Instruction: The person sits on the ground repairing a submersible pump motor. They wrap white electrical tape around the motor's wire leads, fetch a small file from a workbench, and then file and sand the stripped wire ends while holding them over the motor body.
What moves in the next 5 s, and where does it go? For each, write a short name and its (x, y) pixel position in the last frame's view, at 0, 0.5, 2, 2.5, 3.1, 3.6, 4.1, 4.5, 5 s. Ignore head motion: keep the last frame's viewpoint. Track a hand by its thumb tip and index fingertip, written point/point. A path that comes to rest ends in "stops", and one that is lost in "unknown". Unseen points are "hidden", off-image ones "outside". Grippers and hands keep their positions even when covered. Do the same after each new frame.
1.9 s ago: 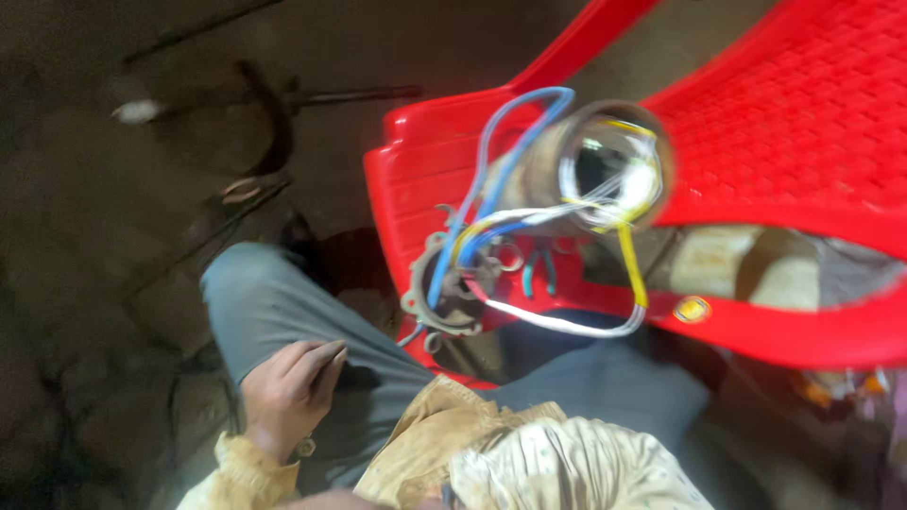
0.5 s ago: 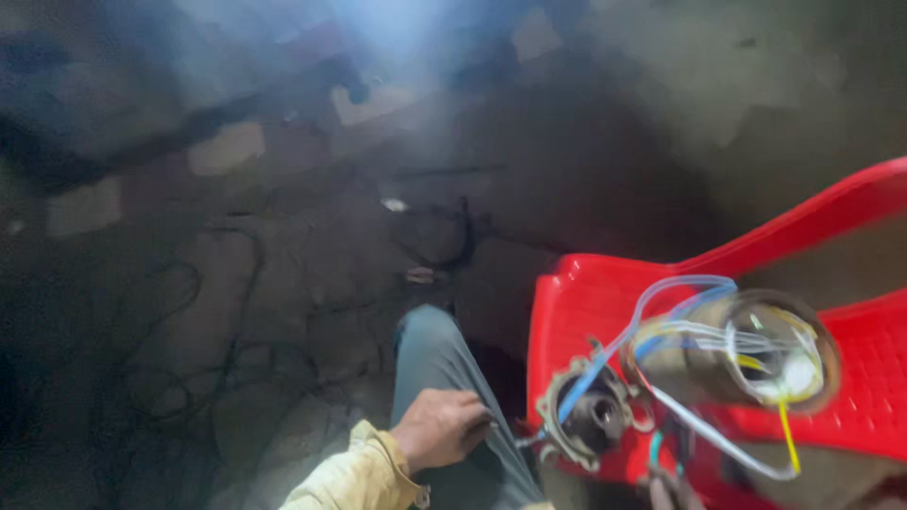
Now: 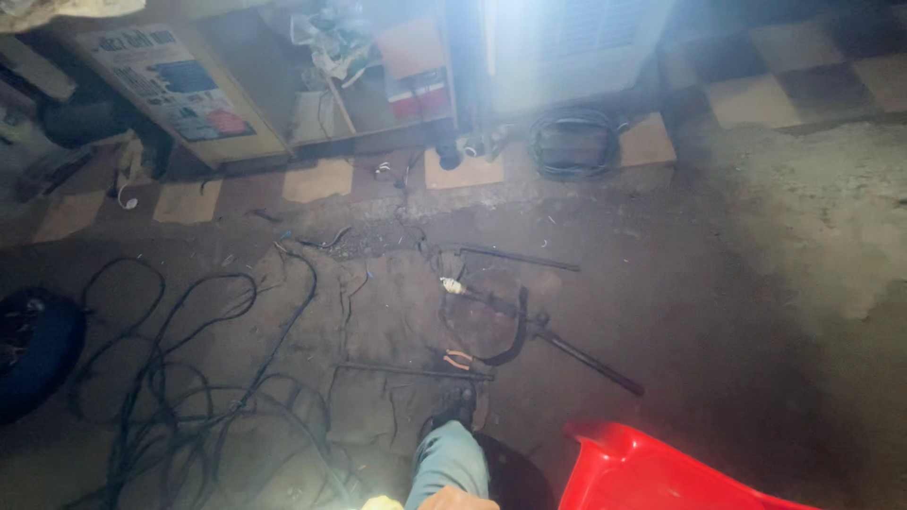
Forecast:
dark grey ribbed tape strip: hidden hidden outside outside (263, 26) (474, 317) (554, 335) (512, 310) (511, 313)
left hand: outside (475, 508)/(469, 507) (211, 25)/(202, 20) (191, 21)/(186, 19) (272, 70)/(272, 75) (480, 376)/(484, 381) (546, 420)/(551, 425) (558, 442)/(563, 447) (558, 454)/(550, 450)

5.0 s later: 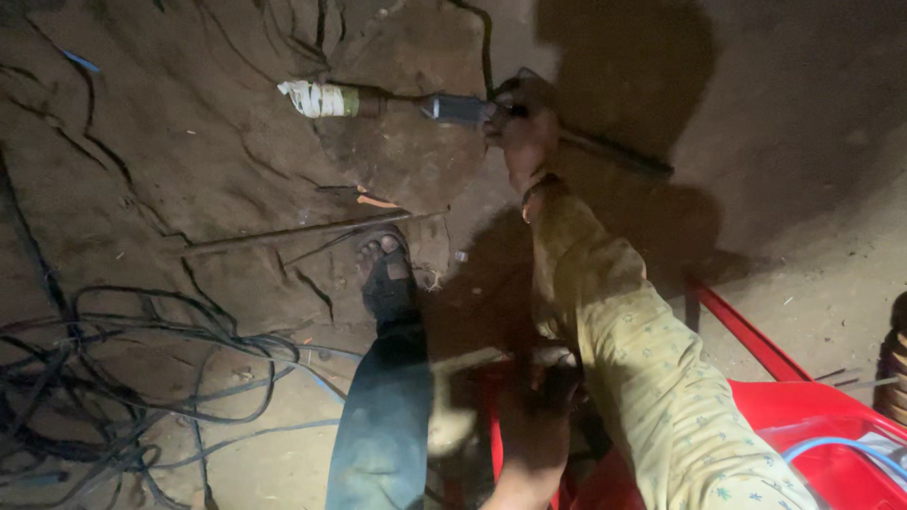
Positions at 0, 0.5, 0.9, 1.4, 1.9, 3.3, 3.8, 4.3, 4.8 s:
left hand: (575, 365)/(562, 358) (575, 364)/(573, 356) (550, 346)/(553, 337) (578, 366)/(574, 352) (538, 349)/(552, 342) (540, 356)/(549, 337) (530, 347)/(545, 341) (555, 358)/(560, 345) (561, 351)/(560, 351)
right hand: (496, 89)/(491, 78) (506, 108)/(500, 80) (498, 93)/(499, 80) (494, 95)/(497, 79) (500, 84)/(506, 67) (490, 94)/(498, 82) (507, 92)/(507, 88) (558, 82)/(537, 56) (512, 98)/(509, 89)

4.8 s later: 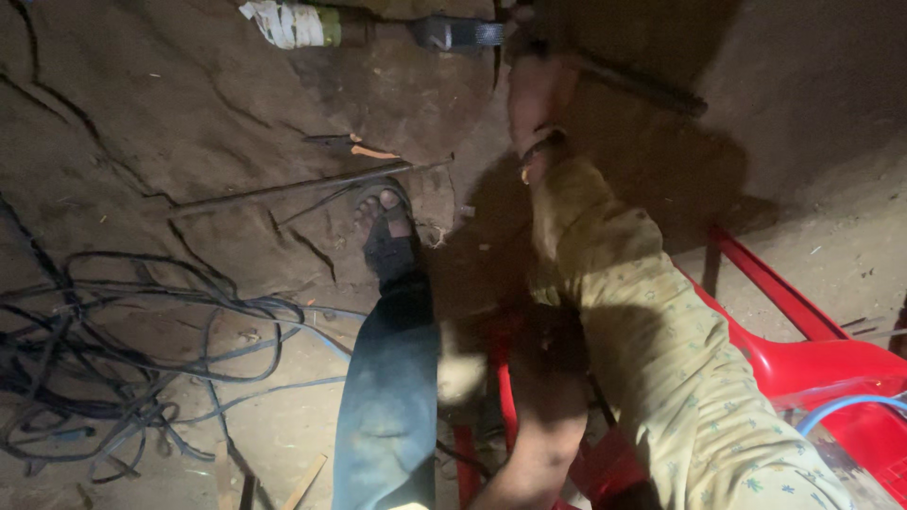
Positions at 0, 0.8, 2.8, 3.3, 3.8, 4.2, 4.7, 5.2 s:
dark grey ribbed tape strip: (472, 33) (465, 34) hidden hidden hidden outside outside outside
left hand: (578, 312)/(576, 312) (561, 315)/(559, 310) (574, 333)/(575, 328) (527, 291)/(533, 303) (642, 392)/(670, 259) outside outside outside
right hand: (524, 22)/(521, 10) (500, 24)/(507, 14) unknown

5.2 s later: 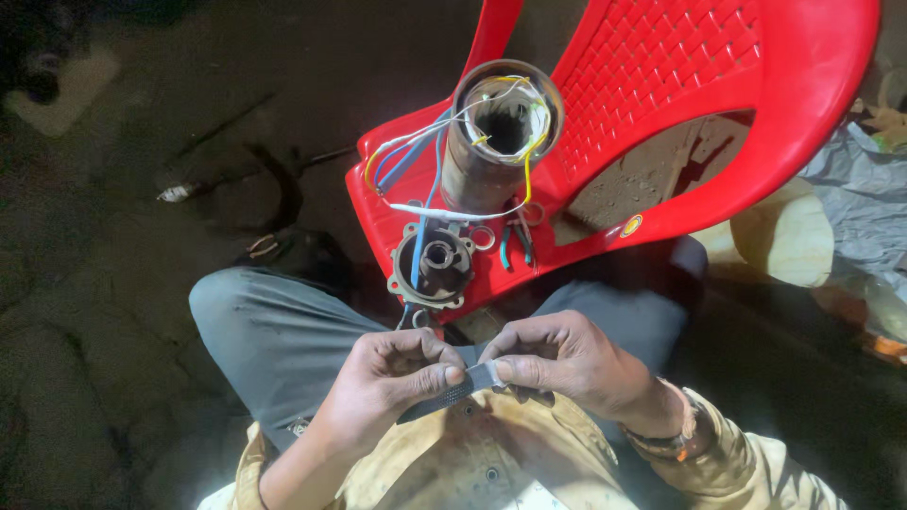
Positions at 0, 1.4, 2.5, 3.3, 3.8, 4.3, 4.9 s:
dark grey ribbed tape strip: (453, 391) (469, 380) (460, 305) (479, 293) (505, 303) (488, 303) (491, 320)
left hand: (455, 374)/(459, 370) (461, 367)/(461, 364) (472, 344)/(479, 342) (478, 339)/(478, 325) (474, 339)/(475, 327) (472, 342)/(475, 329) (455, 344)/(460, 345)
right hand: (501, 369)/(484, 372) (509, 370)/(503, 368) (507, 342)/(507, 341) (503, 336)/(505, 325) (496, 340)/(500, 328) (493, 342)/(497, 329) (505, 332)/(504, 323)

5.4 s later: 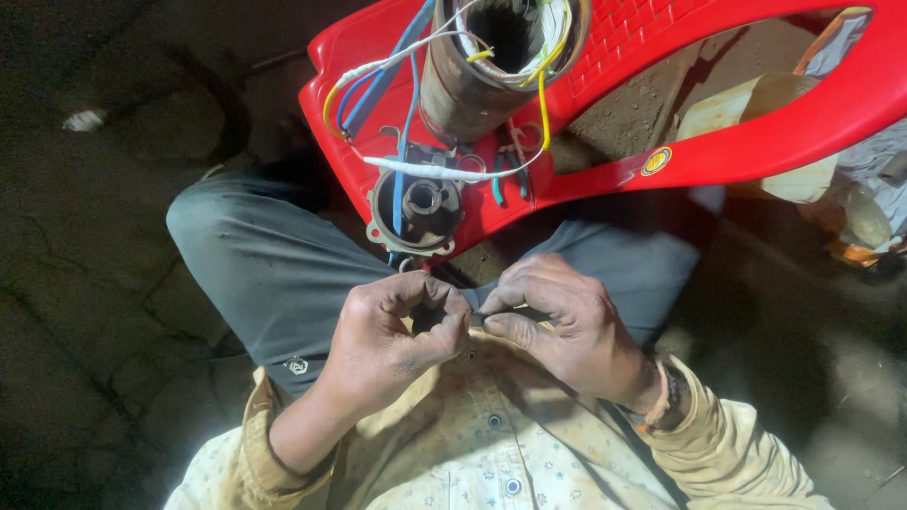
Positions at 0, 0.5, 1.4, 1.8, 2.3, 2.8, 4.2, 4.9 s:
dark grey ribbed tape strip: (476, 309) (502, 309) (554, 247) (586, 208) (498, 166) (462, 141) (503, 224) (517, 42)
yellow and white wire lead with taped splice: (363, 71) (363, 71) (471, 164) (480, 164) (459, 85) (464, 111) (471, 96) (466, 140)
left hand: (458, 321)/(458, 317) (455, 303)/(461, 292) (418, 194)/(424, 173) (411, 184)/(431, 152) (419, 124)/(426, 92) (430, 155)/(443, 102) (450, 121)/(450, 103) (486, 153)/(486, 125)
right hand: (490, 330)/(495, 310) (514, 317)/(520, 298) (411, 252)/(398, 237) (647, 213)/(623, 221) (522, 153)/(508, 137) (479, 138)/(470, 127) (485, 183)/(472, 157) (485, 52)/(474, 35)

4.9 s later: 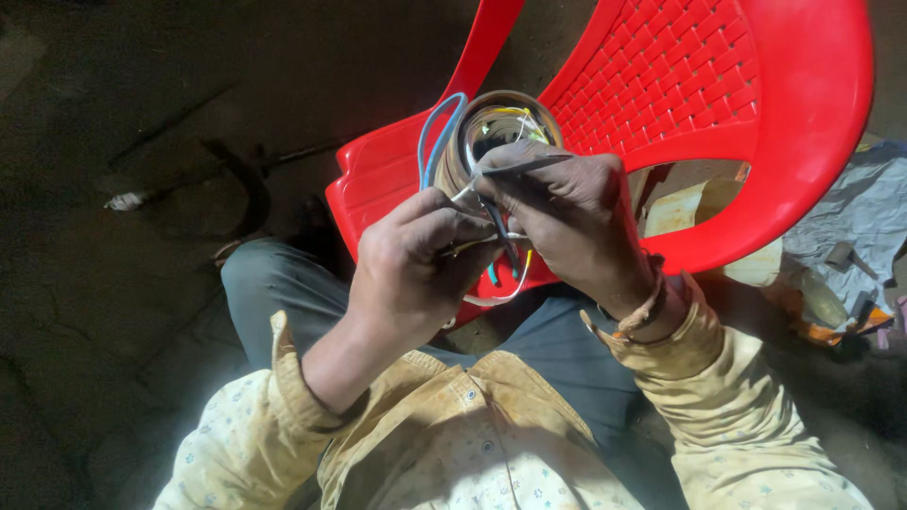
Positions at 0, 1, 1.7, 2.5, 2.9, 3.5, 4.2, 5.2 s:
dark grey ribbed tape strip: (513, 173) (466, 214) (502, 208) (476, 149) (456, 207) (493, 241) (484, 144) (489, 237)
yellow and white wire lead with taped splice: (478, 242) (481, 244) (501, 235) (498, 236) (497, 236) (495, 229) (514, 229) (494, 252)
left hand: (489, 248)/(491, 228) (456, 260)/(475, 246) (481, 253)/(491, 233) (467, 262)/(487, 232) (461, 258)/(480, 242) (469, 247)/(483, 232) (485, 261)/(498, 224) (477, 261)/(497, 244)
right hand: (490, 179)/(482, 167) (480, 252)/(472, 253) (500, 188)/(491, 173) (470, 184)/(477, 182) (505, 238)/(498, 208) (491, 281)/(484, 276) (495, 191)/(488, 182) (504, 273)/(491, 273)

